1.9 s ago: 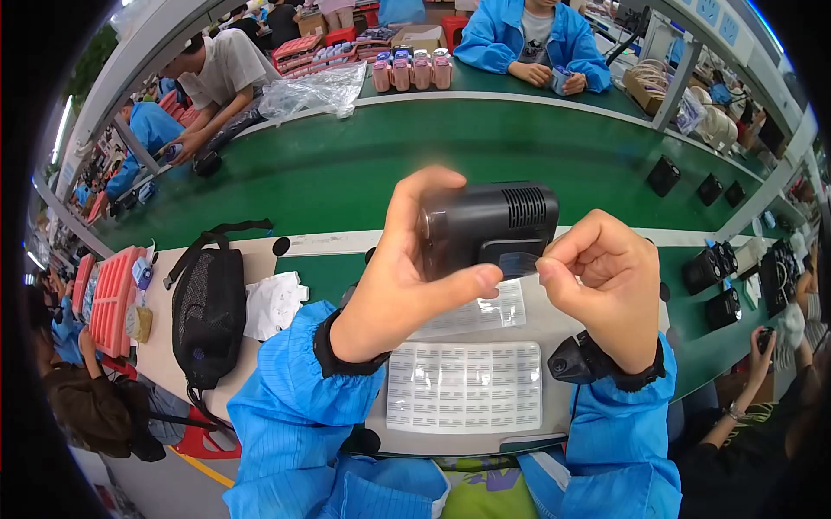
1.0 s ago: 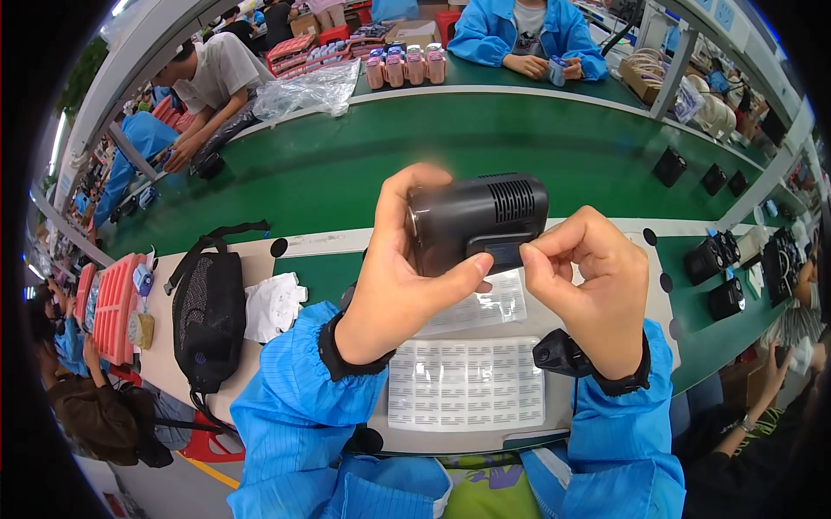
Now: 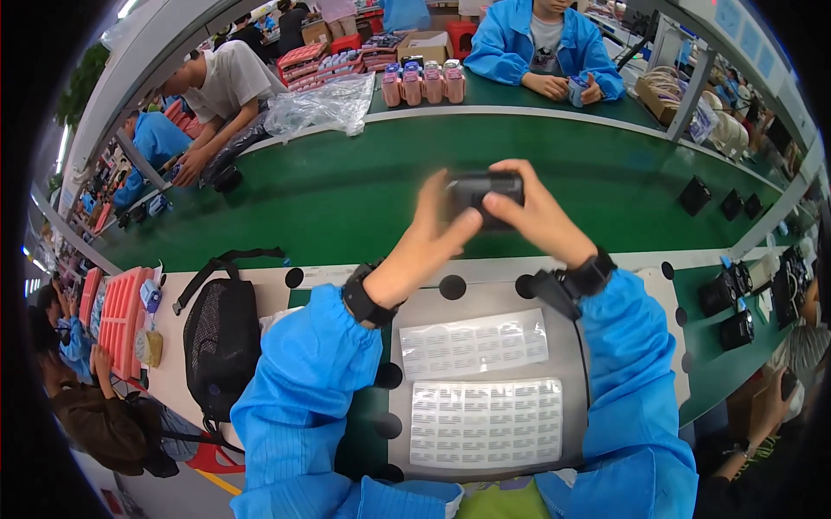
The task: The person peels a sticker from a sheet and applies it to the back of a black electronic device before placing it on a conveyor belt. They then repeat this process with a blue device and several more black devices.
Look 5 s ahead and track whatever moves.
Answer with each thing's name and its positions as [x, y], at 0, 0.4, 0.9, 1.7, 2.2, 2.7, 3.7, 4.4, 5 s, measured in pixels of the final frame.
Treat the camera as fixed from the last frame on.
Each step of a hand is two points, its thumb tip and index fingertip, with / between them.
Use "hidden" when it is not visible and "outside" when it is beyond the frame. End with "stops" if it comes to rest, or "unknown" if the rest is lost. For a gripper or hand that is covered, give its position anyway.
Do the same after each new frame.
black electronic device: [486, 199] [523, 164] [527, 110] stops
narrow sticker sheet: [474, 344] [471, 324] [448, 257] [433, 259] [425, 292] [436, 300] [450, 248] [433, 268] [432, 261]
left hand: [475, 220]/[461, 185] [463, 324]/[465, 299] [449, 259]/[446, 241] [408, 268]/[413, 256] [423, 311]/[424, 304] [426, 312]/[420, 293] [448, 249]/[446, 240] [445, 249]/[440, 249] [436, 244]/[433, 244]
right hand: [488, 200]/[491, 171] [541, 151]/[543, 146] [472, 254]/[469, 242] [460, 266]/[452, 256] [449, 319]/[441, 308] [455, 307]/[436, 288] [468, 249]/[465, 240] [463, 244]/[460, 242] [455, 236]/[451, 239]

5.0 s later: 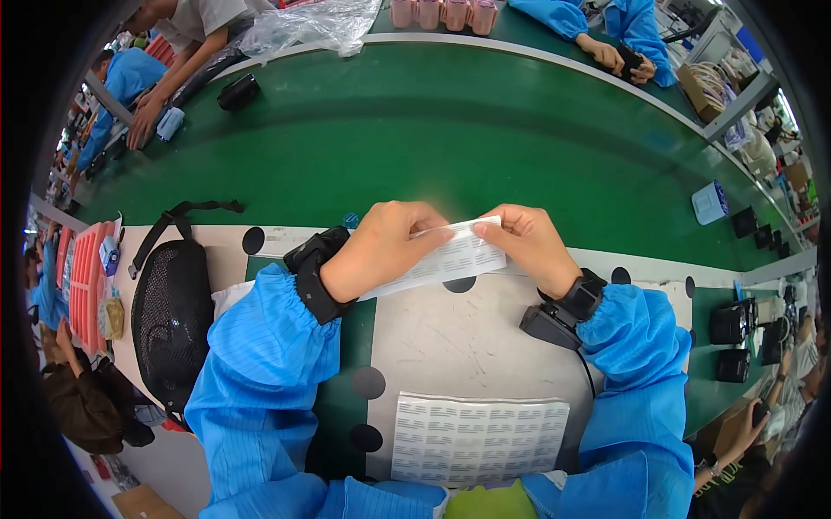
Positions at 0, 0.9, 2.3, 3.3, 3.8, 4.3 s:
narrow sticker sheet: [435, 261] [462, 303] [441, 263] [440, 275] stops
left hand: [446, 236]/[439, 233] [419, 323]/[413, 314] [475, 228]/[469, 230] [473, 240]/[467, 239] [463, 240]/[455, 238] [466, 236]/[462, 241]
right hand: [477, 228]/[469, 228] [448, 305]/[445, 300] [502, 225]/[494, 225] [499, 232]/[504, 180] [499, 231]/[514, 166] [506, 224]/[512, 168]

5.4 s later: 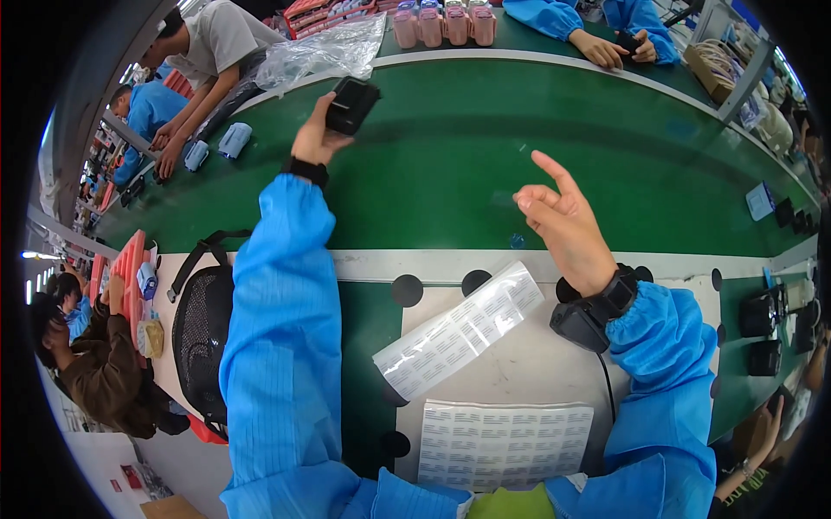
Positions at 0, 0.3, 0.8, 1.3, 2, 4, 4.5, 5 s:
black electronic device: [352, 105] [457, 189] [520, 213] [616, 172] [596, 194] [472, 211] stops
small clear sticker: [523, 148] [540, 124] [590, 109] [638, 88] [615, 88] [522, 137] [519, 138] [528, 135]
small clear sticker: [501, 199] [514, 199] [549, 127] hidden hidden [496, 228] stops
left hand: [333, 97]/[340, 103] [423, 152]/[448, 160] [476, 175]/[497, 173] [515, 151]/[543, 162] [532, 192]/[537, 187] [478, 231]/[464, 180] stops
right hand: [525, 203]/[531, 160] [540, 200]/[553, 136] [534, 208]/[588, 124] [571, 210]/[629, 105] [555, 205]/[618, 105] [511, 220]/[535, 148] [508, 223]/[533, 149] [517, 229]/[537, 154]

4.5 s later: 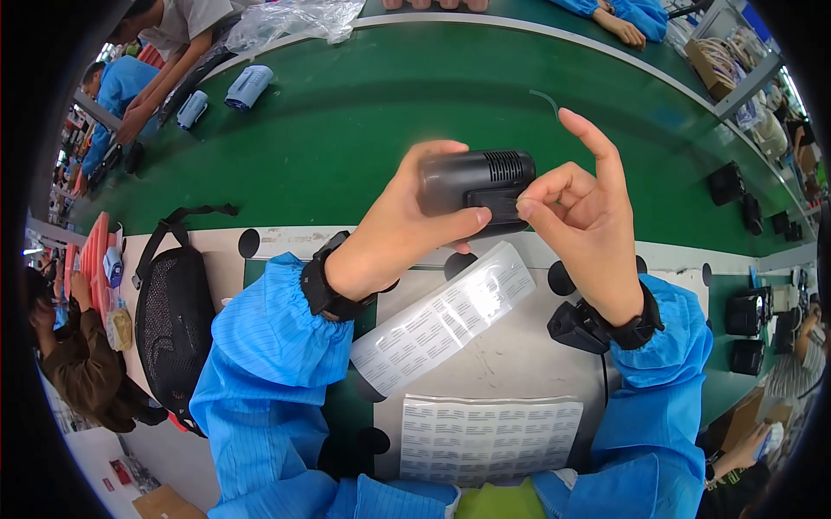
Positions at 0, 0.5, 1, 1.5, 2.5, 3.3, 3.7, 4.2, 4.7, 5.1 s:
black electronic device: [476, 191] [478, 186] [494, 202] [503, 186] [651, 20] stops
light blue electronic device: [248, 87] [248, 87] [248, 87] [248, 87] [501, 98] [448, 86] [359, 133] stops
small clear sticker: [545, 99] [559, 96] [573, 78] hidden hidden [546, 96] [498, 148] [441, 213] [436, 206] hidden
left hand: [484, 216]/[464, 153] [489, 216]/[467, 150] [482, 198]/[479, 153] [477, 185]/[466, 149] [396, 76]/[447, 94] [435, 82]/[421, 73] [303, 107]/[287, 108] [304, 120]/[294, 127] [310, 118]/[301, 127] [311, 118]/[301, 123]
right hand: [524, 206]/[559, 115] [532, 213]/[571, 121] [510, 213]/[575, 103] [514, 187]/[567, 94] [570, 174]/[608, 93] [543, 169]/[555, 114] [508, 177]/[486, 166] [495, 201]/[466, 206] [494, 204]/[459, 202] [498, 202]/[490, 235]

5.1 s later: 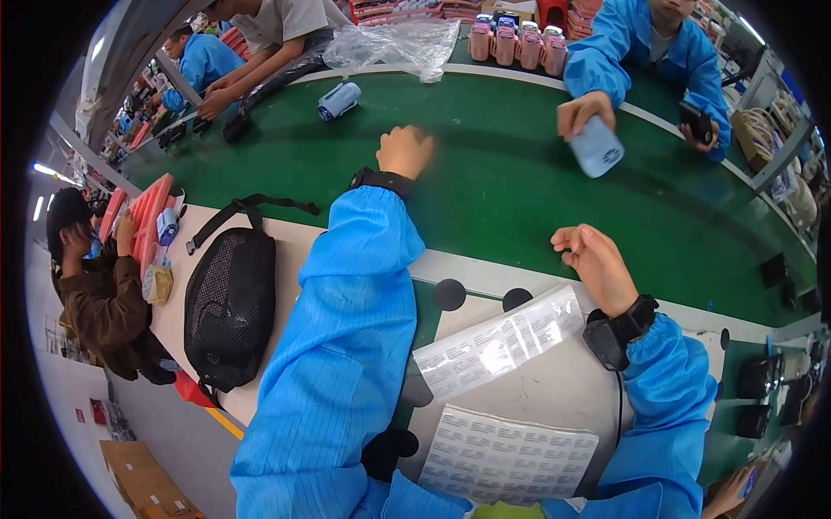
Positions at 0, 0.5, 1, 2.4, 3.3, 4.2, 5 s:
narrow sticker sheet: [499, 343] [499, 343] [499, 343] [499, 343] [499, 343] [499, 343] [515, 291]
light blue electronic device: [339, 101] [339, 101] [339, 101] [626, 147] [669, 191] [655, 203] [707, 196]
small clear sticker: hidden hidden hidden [658, 181] [667, 230] hidden hidden
left hand: [430, 139]/[418, 140] [434, 142]/[425, 141] [436, 134]/[428, 136] [573, 114]/[592, 129] [658, 243]/[624, 151] [657, 214]/[622, 160] [584, 268]/[574, 252]
right hand: [586, 228]/[577, 251] [587, 226]/[576, 250] [590, 224]/[579, 246] [675, 181]/[675, 178] [674, 244]/[687, 240] [697, 200]/[711, 165] [636, 211]/[630, 171]

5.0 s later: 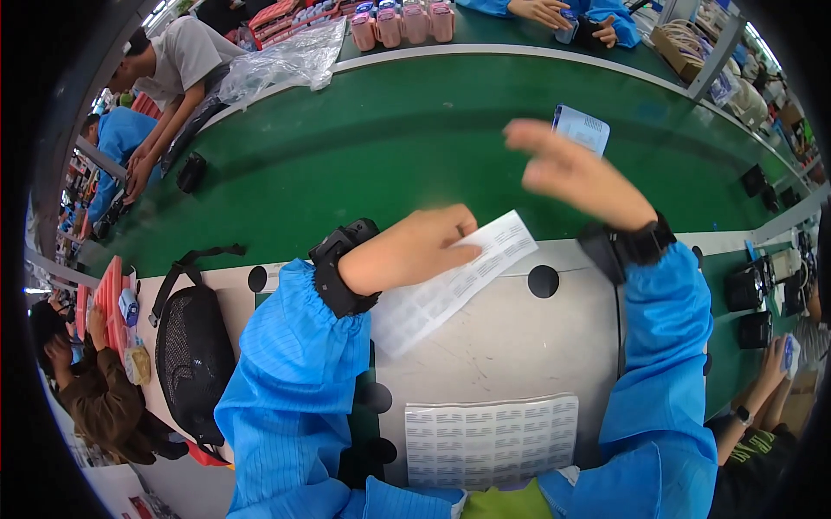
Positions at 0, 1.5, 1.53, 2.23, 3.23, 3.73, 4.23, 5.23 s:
narrow sticker sheet: [452, 283] [472, 224] [472, 225] [464, 244] [462, 284] [456, 281] [468, 269] [470, 284]
small clear sticker: hidden hidden hidden hidden [450, 179] [431, 197] [440, 173] [438, 166]
left hand: [481, 261]/[471, 243] [470, 218]/[464, 213] [469, 218]/[463, 211] [469, 215]/[472, 205] [442, 289]/[436, 283] [425, 274]/[419, 273] [430, 268]/[426, 268] [420, 275]/[419, 273]
right hand: [531, 177]/[517, 131] [492, 221]/[490, 211] [492, 221]/[490, 211] [498, 200]/[498, 186] [483, 266]/[468, 186] [459, 268]/[448, 200] [465, 250]/[457, 185] [459, 276]/[453, 181]

